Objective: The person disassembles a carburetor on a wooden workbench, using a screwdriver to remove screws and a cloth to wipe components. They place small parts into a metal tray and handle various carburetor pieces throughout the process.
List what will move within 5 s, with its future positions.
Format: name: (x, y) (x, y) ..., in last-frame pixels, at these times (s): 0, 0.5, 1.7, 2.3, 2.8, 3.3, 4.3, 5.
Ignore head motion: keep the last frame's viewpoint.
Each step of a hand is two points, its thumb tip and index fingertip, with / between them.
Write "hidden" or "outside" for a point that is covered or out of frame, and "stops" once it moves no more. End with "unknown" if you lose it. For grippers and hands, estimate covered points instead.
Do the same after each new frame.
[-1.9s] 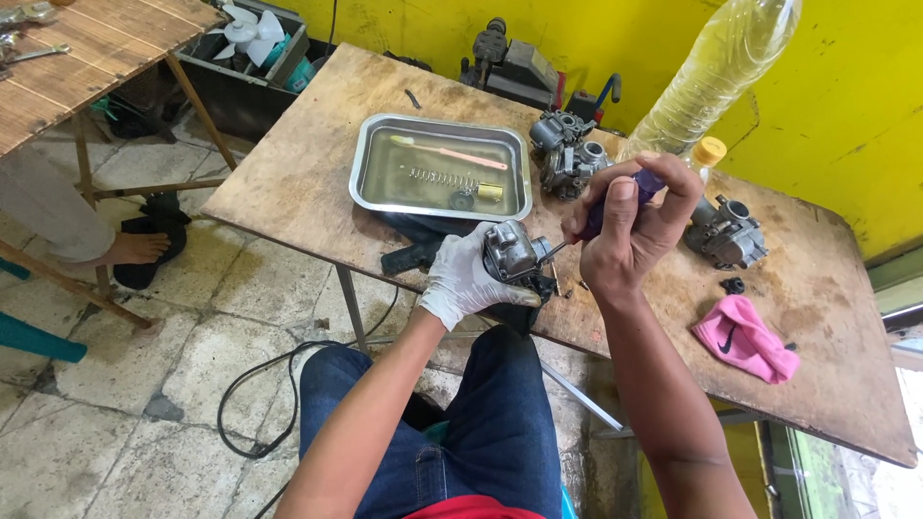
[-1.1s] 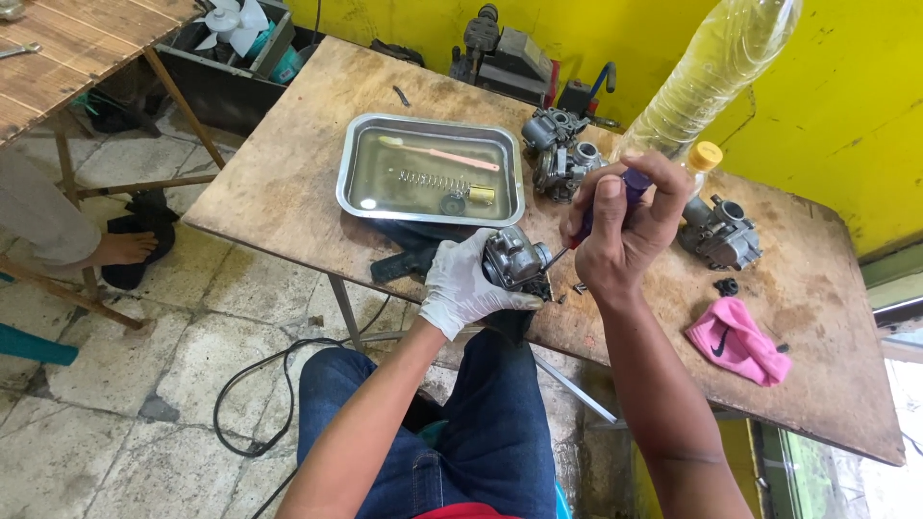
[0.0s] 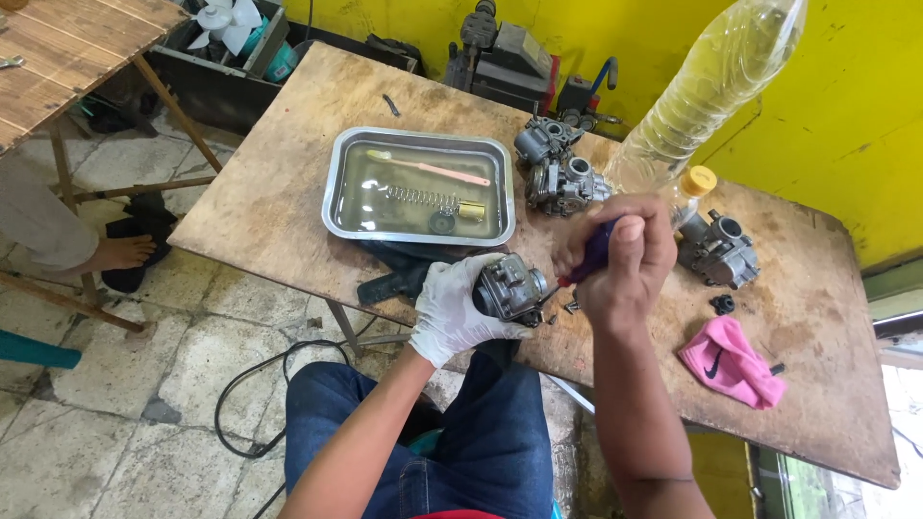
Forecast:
grey metal carburetor: (511, 290) (515, 295) (518, 282) (516, 279) (512, 275) (512, 278) (519, 273) (519, 271)
purple-handled screwdriver: (588, 259) (591, 283) (622, 276) (604, 246) (591, 242) (602, 271) (596, 267) (600, 260)
left hand: (533, 341)/(504, 262) (530, 347)/(510, 242) (546, 313)/(515, 246) (545, 304)/(517, 239) (542, 305)/(512, 244) (537, 302)/(512, 255) (541, 300)/(519, 250) (542, 299)/(519, 250)
right hand: (640, 222)/(601, 218) (649, 261)/(591, 270) (688, 252)/(634, 270) (666, 217)/(624, 224) (629, 210)/(644, 183) (646, 231)/(681, 202) (603, 234)/(649, 206) (640, 228)/(647, 197)

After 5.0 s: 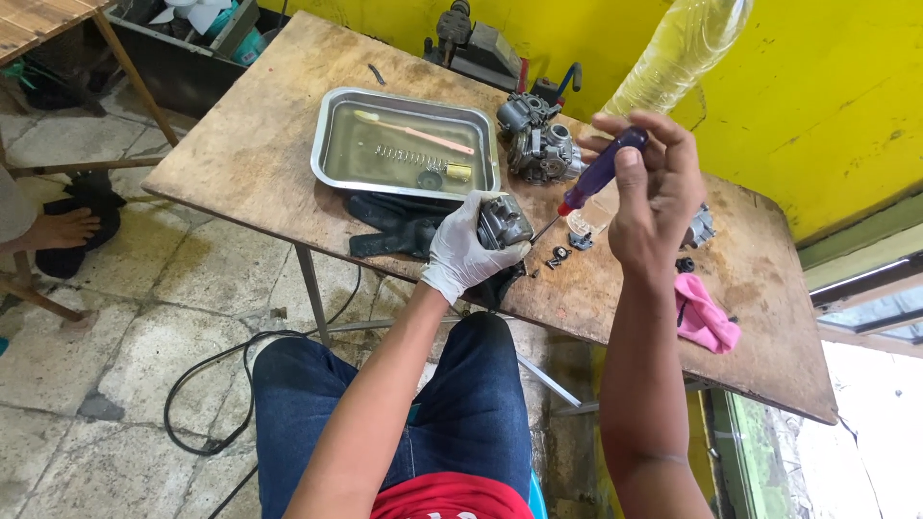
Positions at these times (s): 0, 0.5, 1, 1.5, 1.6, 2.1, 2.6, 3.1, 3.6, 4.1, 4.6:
purple-handled screwdriver: (590, 182) (588, 186) (588, 188) (592, 193) (596, 190) (570, 236) (565, 240) (596, 236) (618, 192) (606, 186) (597, 185)
right hand: (626, 148)/(633, 118) (606, 157)/(628, 125) (607, 160)/(631, 128) (602, 163)/(635, 131) (627, 157)/(647, 116) (535, 248)/(540, 240) (535, 247)/(537, 245) (596, 209)/(591, 181) (663, 151)/(676, 133) (631, 153)/(662, 115) (608, 156)/(640, 128)

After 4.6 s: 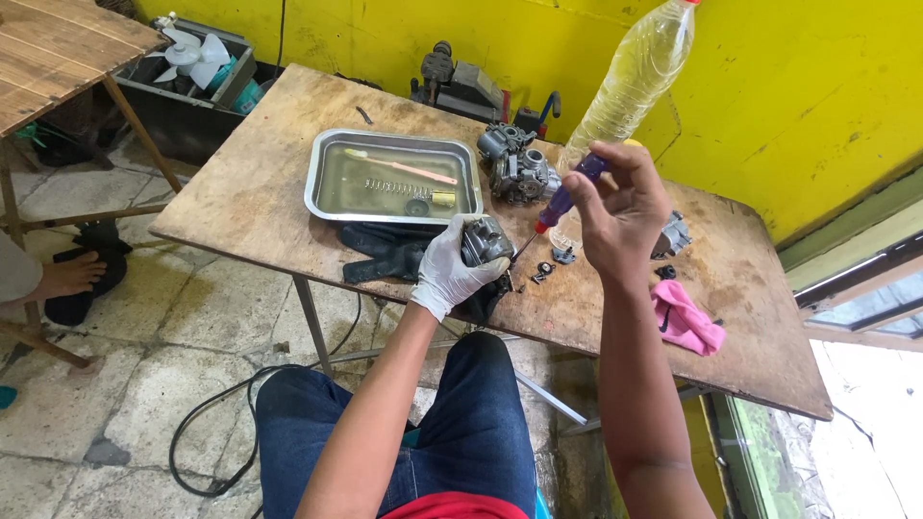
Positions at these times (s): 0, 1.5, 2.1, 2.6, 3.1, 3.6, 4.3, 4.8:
purple-handled screwdriver: (562, 200) (570, 197) (574, 226) (544, 258) (548, 260) (559, 251) (591, 267) (603, 261)
right hand: (569, 174)/(595, 148) (598, 158)/(585, 139) (538, 229)/(536, 220) (512, 268)/(513, 260) (514, 273)/(516, 262) (532, 255)/(527, 242) (577, 271)/(613, 223) (595, 263)/(628, 211)

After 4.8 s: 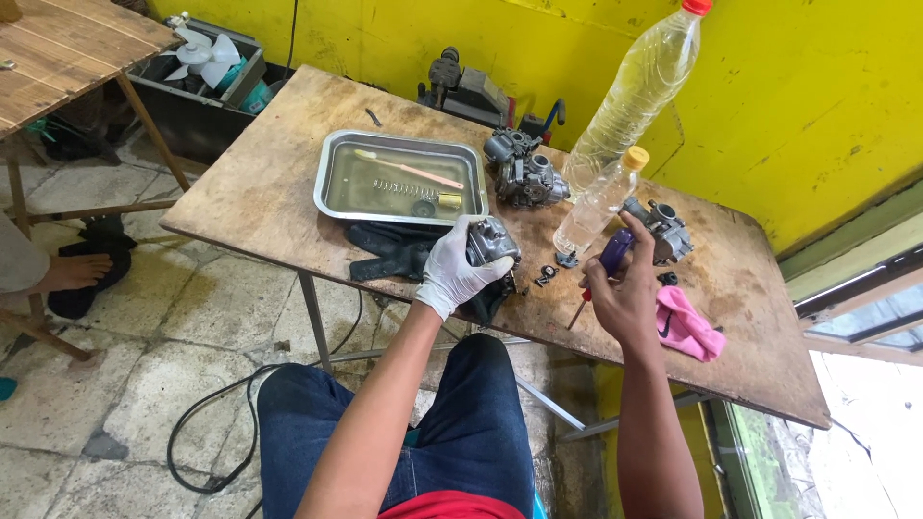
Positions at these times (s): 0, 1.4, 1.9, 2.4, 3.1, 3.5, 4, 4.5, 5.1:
purple-handled screwdriver: (606, 264) (590, 267) (612, 256) (622, 260) (611, 224) (601, 211) (597, 213) (584, 214) (577, 208)
right hand: (598, 266)/(631, 216) (583, 275)/(618, 226) (605, 256)/(666, 218) (617, 260)/(674, 226) (608, 221)/(696, 191) (596, 206)/(683, 170) (593, 208)/(678, 172) (574, 215)/(650, 174) (565, 214)/(633, 165)

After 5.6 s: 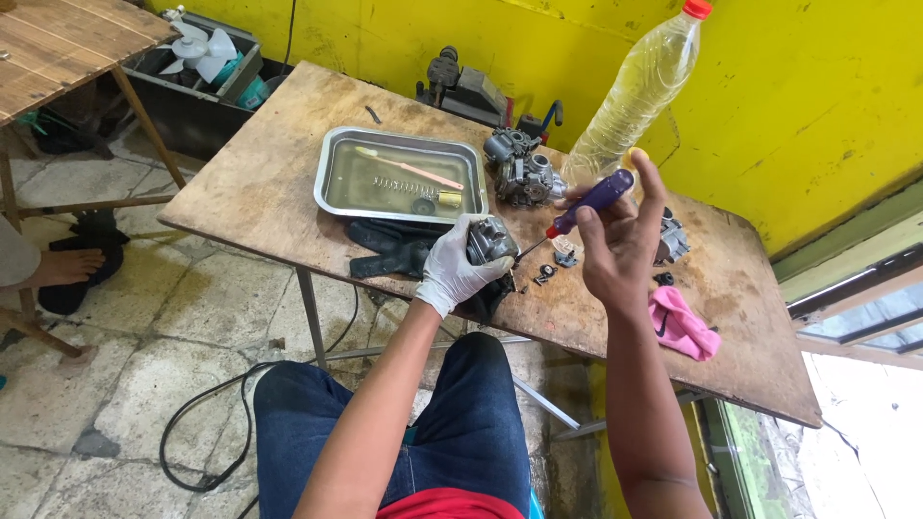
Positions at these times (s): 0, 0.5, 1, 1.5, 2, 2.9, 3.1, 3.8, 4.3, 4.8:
grey metal carburetor: (490, 242) (489, 242) (491, 243) (490, 243) (491, 242) (491, 241) (491, 241) (492, 242) (489, 243) (467, 236)
purple-handled screwdriver: (578, 212) (576, 208) (577, 210) (576, 209) (602, 227) (547, 259) (546, 259) (547, 259) (544, 263) (553, 270)
left hand: (514, 263)/(492, 225) (513, 264)/(491, 228) (512, 263)/(492, 228) (512, 262)/(491, 226) (514, 261)/(491, 226) (505, 258)/(488, 226) (505, 258)/(489, 227) (505, 260)/(486, 228) (507, 260)/(487, 226) (486, 230)/(462, 215)
right hand: (582, 207)/(637, 154) (573, 203)/(614, 162) (593, 197)/(622, 156) (592, 194)/(620, 150) (608, 210)/(613, 179) (516, 266)/(518, 255) (515, 262)/(520, 258) (516, 264)/(522, 257) (516, 275)/(518, 256) (531, 278)/(524, 260)

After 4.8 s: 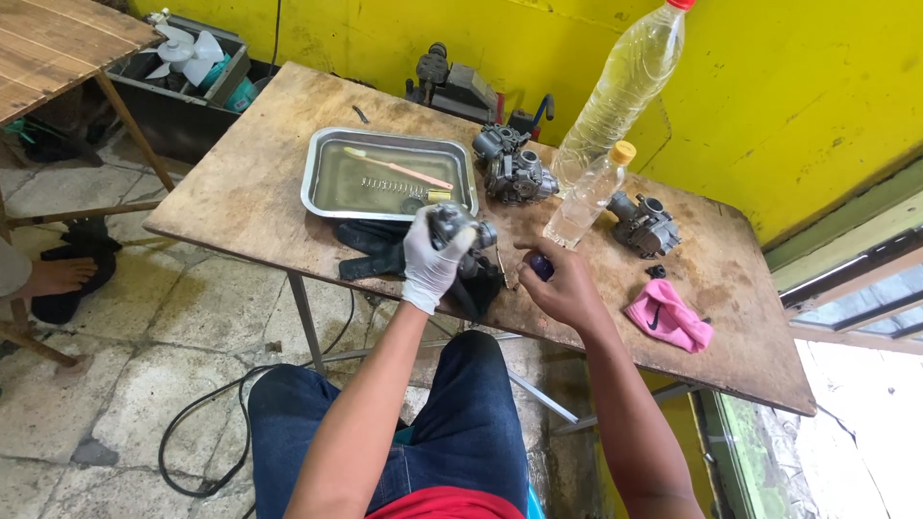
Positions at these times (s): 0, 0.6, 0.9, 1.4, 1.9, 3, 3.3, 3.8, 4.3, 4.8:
grey metal carburetor: (457, 235) (419, 209) (441, 234) (440, 234) (433, 242) stops
purple-handled screwdriver: (542, 267) (516, 306) (515, 306) (515, 309) (513, 312) (508, 312) (508, 311) (507, 311) (508, 312) (521, 298)
black cloth: (387, 251) (447, 271) (449, 275) (442, 273) (433, 272) (403, 260) stops
left hand: (475, 229)/(451, 214) (446, 210)/(415, 187) (464, 255)/(444, 210) (476, 239)/(449, 172) (290, 195)/(373, 155) (357, 254)/(343, 223) (391, 275)/(361, 225) (381, 257)/(382, 239) (387, 256)/(380, 249) (388, 254)/(390, 243)
right hand: (521, 276)/(513, 258) (481, 309)/(484, 287) (481, 308)/(481, 288) (482, 317)/(483, 291) (478, 320)/(483, 294) (482, 316)/(478, 299) (481, 315)/(478, 298) (481, 316)/(477, 299) (481, 316)/(478, 300) (507, 308)/(491, 288)

